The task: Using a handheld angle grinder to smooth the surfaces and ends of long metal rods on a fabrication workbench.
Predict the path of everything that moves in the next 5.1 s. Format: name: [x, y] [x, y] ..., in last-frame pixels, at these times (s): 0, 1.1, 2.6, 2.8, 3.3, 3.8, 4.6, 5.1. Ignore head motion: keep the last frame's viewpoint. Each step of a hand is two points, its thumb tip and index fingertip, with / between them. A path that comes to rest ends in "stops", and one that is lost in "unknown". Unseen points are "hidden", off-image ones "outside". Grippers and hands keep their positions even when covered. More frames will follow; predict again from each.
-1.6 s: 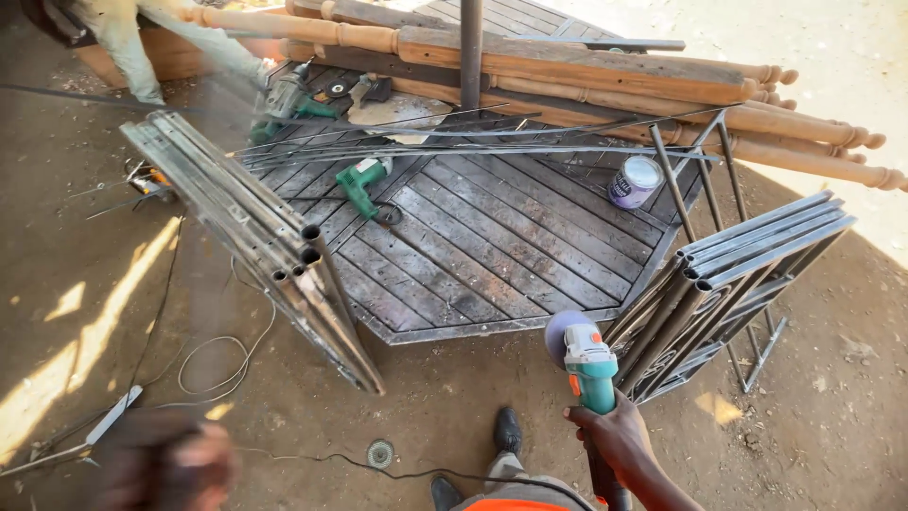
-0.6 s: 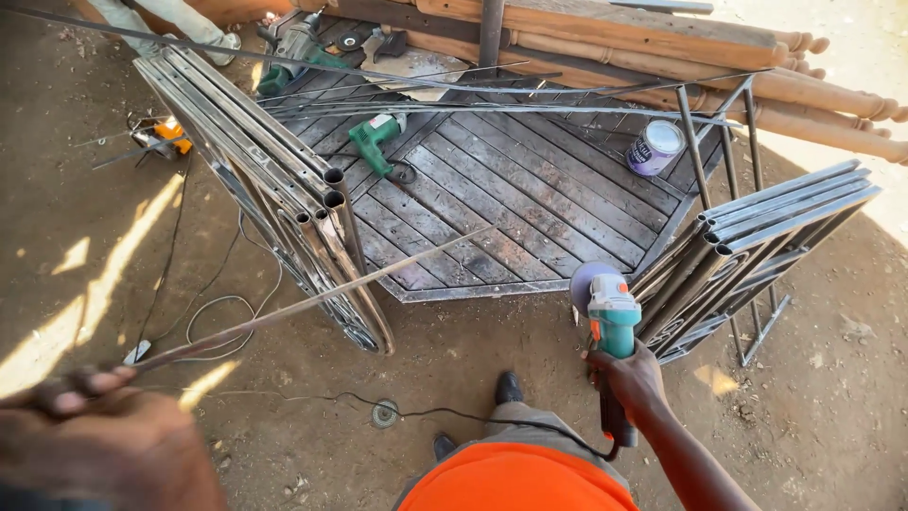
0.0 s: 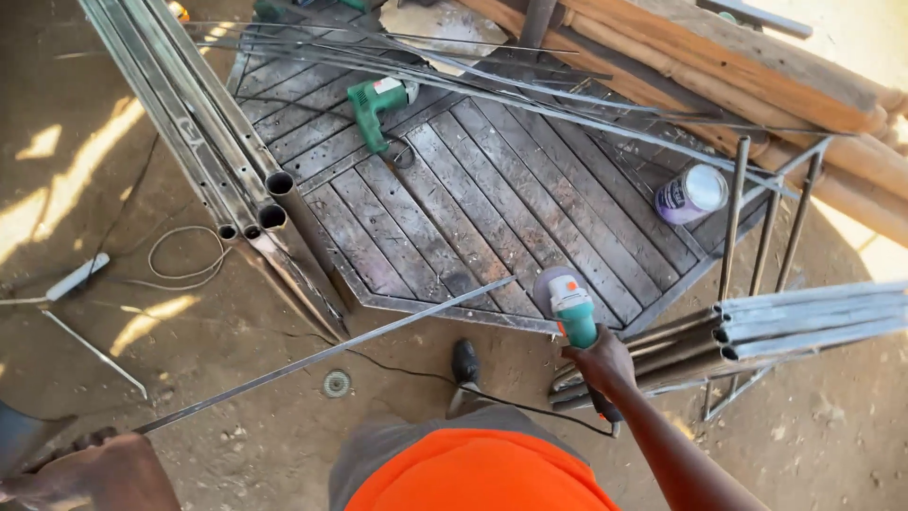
teal angle grinder: [575, 318] [525, 296] [546, 279] [530, 285] [550, 274] [506, 307] [582, 285] [580, 291]
long flat metal rod: [291, 369] [275, 408] [311, 404] [306, 407] [314, 407] [312, 411] [307, 417] [297, 414]
left hand: [3, 486]/[24, 458] [89, 510]/[131, 483] [113, 503]/outside [113, 504]/outside outside [137, 507]/outside outside outside/[142, 501]
right hand: [560, 350]/[585, 343] [531, 329]/[543, 302] [546, 314]/[565, 293] [534, 318]/[550, 288] [553, 307]/[573, 286] [518, 339]/[528, 318] [568, 316]/[597, 295] [570, 323]/[588, 304]

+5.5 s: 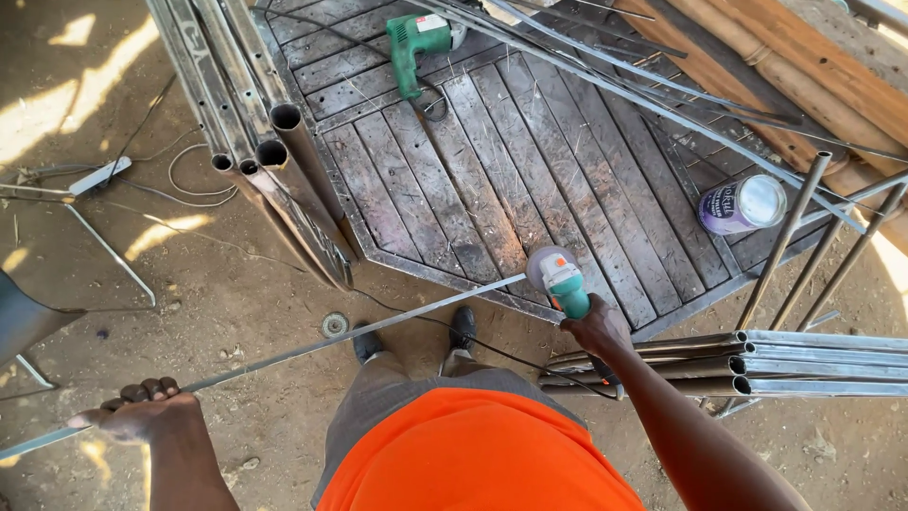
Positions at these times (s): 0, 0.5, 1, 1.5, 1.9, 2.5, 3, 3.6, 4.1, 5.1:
teal angle grinder: [566, 290] [481, 309] [365, 349] [399, 327] [517, 297] [588, 279] [531, 290] [609, 289] [615, 306] [633, 325]
long flat metal rod: [270, 362] [250, 363] [202, 363] [219, 360] [254, 356] [275, 358] [287, 360] [303, 349] [351, 296] [450, 257]
left hand: [72, 428]/[124, 412] [101, 402]/[131, 393] [87, 385]/[120, 379] [82, 389]/[117, 384] [70, 406]/[121, 389] [69, 415]/[121, 406] [73, 423]/[125, 406] [97, 432]/[137, 410] [209, 365]/[241, 339] [387, 274]/[403, 270]
right hand: [559, 325]/[578, 301] [486, 351]/[505, 319] [378, 386]/[393, 345] [410, 367]/[423, 328] [517, 338]/[538, 314] [577, 313]/[602, 298] [530, 329]/[550, 305] [584, 314]/[606, 313] [586, 328]/[606, 327] [601, 345]/[619, 343]

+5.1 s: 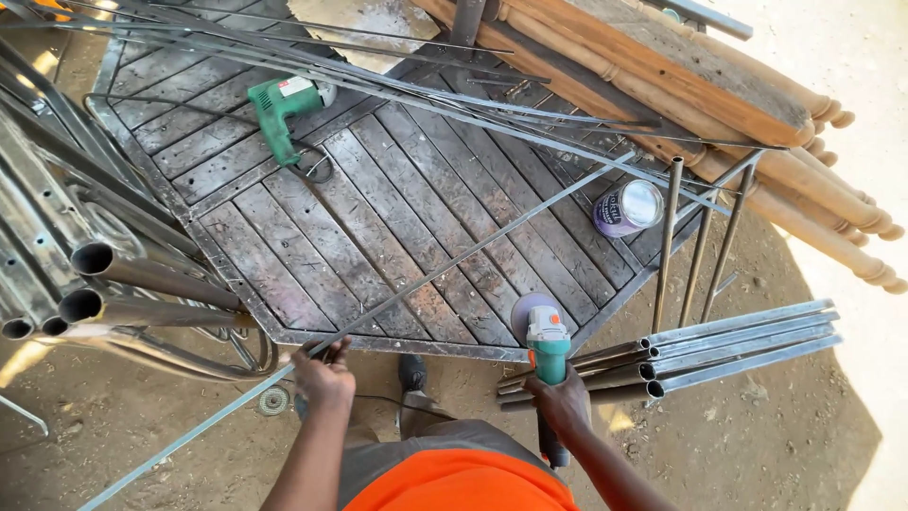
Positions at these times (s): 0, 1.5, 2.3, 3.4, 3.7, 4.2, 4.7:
teal angle grinder: [549, 352] [532, 361] [518, 314] [402, 374] [334, 419] [288, 448] [457, 316]
long flat metal rod: [362, 319] [434, 299] [385, 349] [325, 385] [276, 415] [321, 378] [319, 385]
left hand: [296, 354]/[312, 346] [270, 400]/[269, 402] [181, 471]/[171, 504] [172, 479]/[173, 505] [169, 479]/[170, 503] [173, 473]/[172, 499] [175, 481]/outside
right hand: [524, 381]/[542, 372] [502, 389]/[520, 383] [503, 349]/[530, 336] [413, 416]/[428, 382] [351, 465]/[366, 422] [297, 499]/[319, 443] [457, 359]/[483, 334]

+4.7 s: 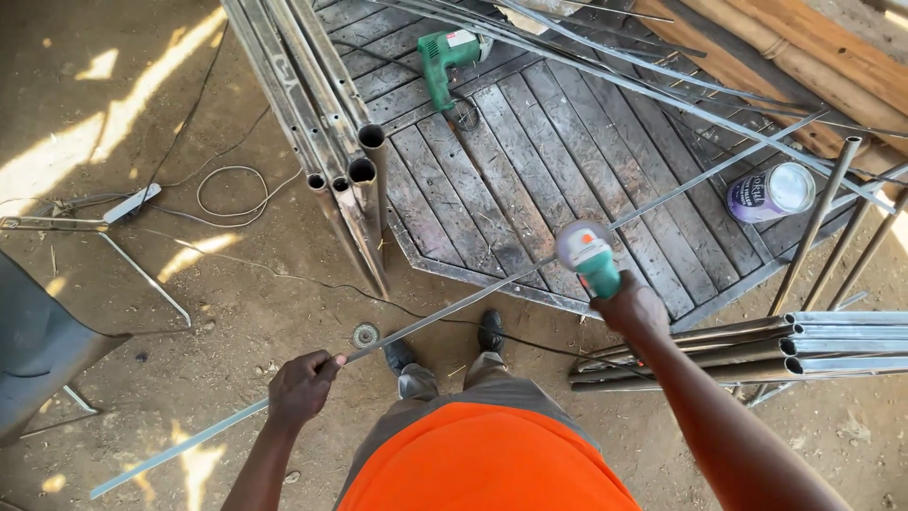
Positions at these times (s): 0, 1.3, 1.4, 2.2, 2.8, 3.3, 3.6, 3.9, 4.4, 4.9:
teal angle grinder: [593, 264] [456, 329] [465, 327] [495, 363] [498, 365] [478, 364] [472, 378] [472, 409] [485, 384] [409, 412]
long flat metal rod: [461, 304] [476, 271] [479, 264] [476, 277] [476, 296] [421, 328] [401, 355] [395, 391] [385, 405] [399, 409]
left hand: [344, 356]/[326, 383] [356, 331]/[358, 343] [361, 319]/[359, 330] [234, 382]/[245, 374] [260, 414]/[265, 419] [205, 449]/[209, 457] [191, 477]/[195, 482] [173, 504]/[181, 510] outside outside
right hand: [589, 303]/[615, 286] [468, 370]/[482, 342] [468, 369]/[489, 340] [479, 405]/[510, 389] [487, 409]/[514, 382] [475, 415]/[499, 380] [473, 436]/[496, 404] [471, 461]/[496, 438] [477, 427]/[494, 407] [413, 466]/[433, 424]

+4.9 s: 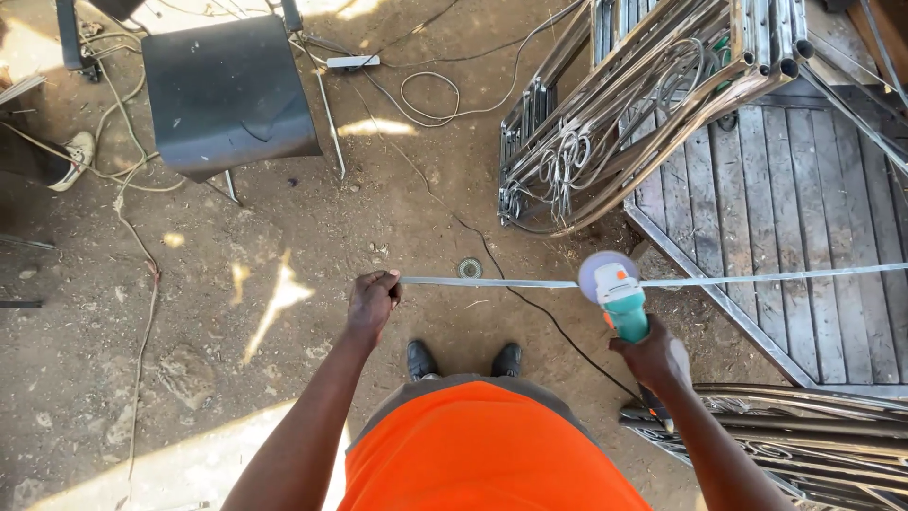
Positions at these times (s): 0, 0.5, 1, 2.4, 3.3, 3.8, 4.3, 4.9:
teal angle grinder: [623, 304] [507, 315] [481, 311] [697, 320] [599, 289] [509, 284] [449, 294] [440, 292]
long flat metal rod: [653, 284] [643, 284] [634, 285] [637, 277] [620, 246] [607, 257] stops
left hand: [395, 272]/[402, 295] [398, 273]/[403, 294] [397, 277]/[399, 303] [365, 262]/[377, 259] [362, 284]/[364, 289] [370, 282]/[369, 286] [370, 285]/[372, 289] [372, 292]/[372, 297]
right hand: [608, 345]/[634, 325] [505, 356]/[529, 330] [484, 352]/[509, 321] [655, 351]/[677, 358] [584, 336]/[614, 311] [514, 332]/[532, 297] [468, 338]/[479, 298] [461, 337]/[472, 299]

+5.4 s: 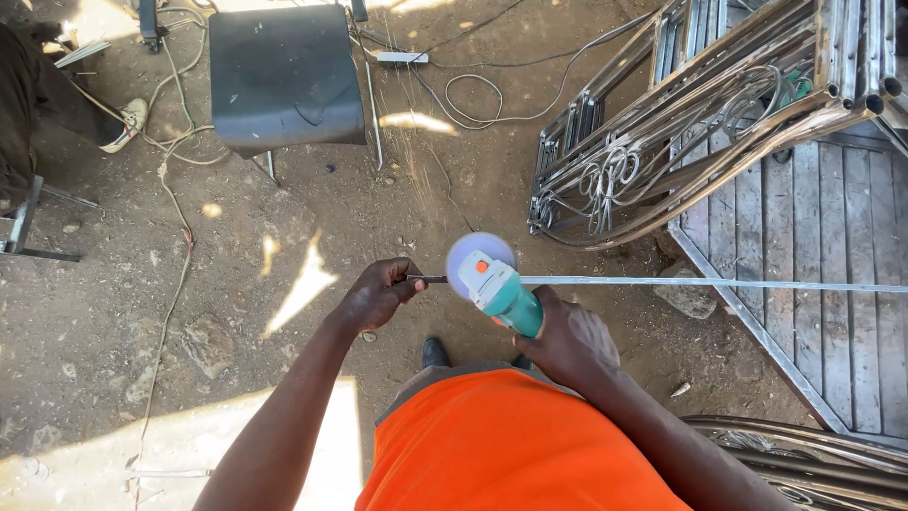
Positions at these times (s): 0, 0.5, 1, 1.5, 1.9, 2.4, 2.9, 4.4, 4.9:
teal angle grinder: [502, 292] [502, 290] [561, 296] [549, 287] [499, 289] [603, 285] [661, 305] [643, 329] [560, 323]
long flat metal rod: [664, 281] [667, 283] [658, 282] [661, 269] [662, 265] [660, 267] [694, 276] [672, 308] [658, 312]
left hand: [423, 285]/[422, 289] [423, 285]/[423, 288] [413, 289]/[413, 292] [404, 283]/[405, 287] [408, 281]/[408, 283] [404, 285]/[403, 290] [397, 287]/[398, 297] stops
right hand: [516, 337]/[535, 306] [520, 341]/[534, 303] [562, 347]/[587, 318] [535, 335]/[569, 306] [505, 342]/[528, 304] [589, 333]/[621, 309] [634, 345]/[666, 335] [630, 378]/[661, 353] [551, 375]/[584, 342]

